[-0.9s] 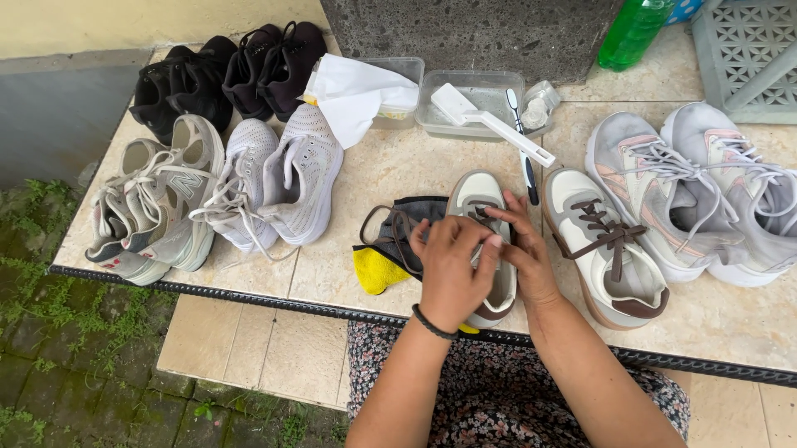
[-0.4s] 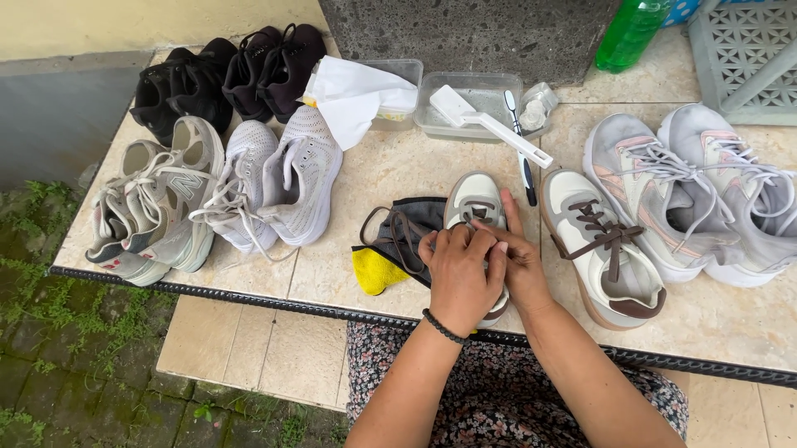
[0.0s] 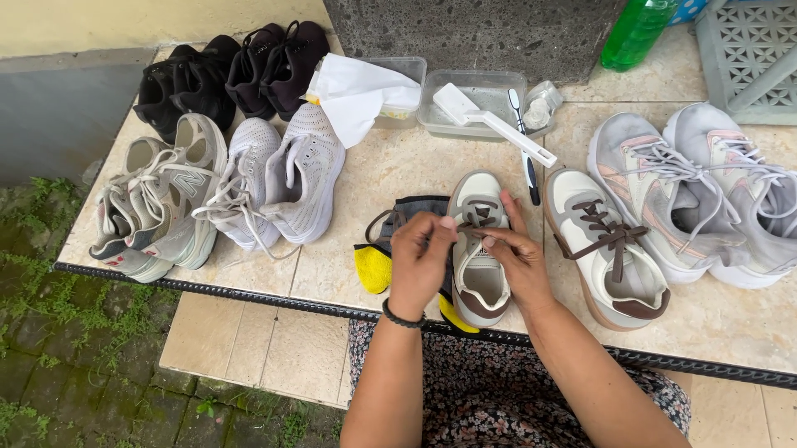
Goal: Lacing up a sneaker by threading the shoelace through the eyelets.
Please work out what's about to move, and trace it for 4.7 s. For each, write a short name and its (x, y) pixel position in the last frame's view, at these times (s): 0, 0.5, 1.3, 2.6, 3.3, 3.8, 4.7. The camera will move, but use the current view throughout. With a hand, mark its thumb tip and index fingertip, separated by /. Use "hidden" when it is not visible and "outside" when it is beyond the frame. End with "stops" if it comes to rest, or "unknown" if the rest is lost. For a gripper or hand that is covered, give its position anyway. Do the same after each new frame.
brown shoelace: (466, 228) (456, 226) (486, 210) (495, 209) (479, 204) (482, 208) (469, 218)
left hand: (448, 216)/(456, 238) (441, 217)/(435, 222) (473, 229)/(471, 222) (490, 219)/(485, 231) (400, 209)/(413, 219) (397, 206)/(405, 209) (417, 222)/(414, 214)
right hand: (485, 238)/(478, 230) (481, 237)/(481, 227) (509, 199)/(513, 198) (528, 197)/(522, 192) (588, 186)/(575, 179) (605, 187)/(567, 180) (534, 199)/(501, 194)

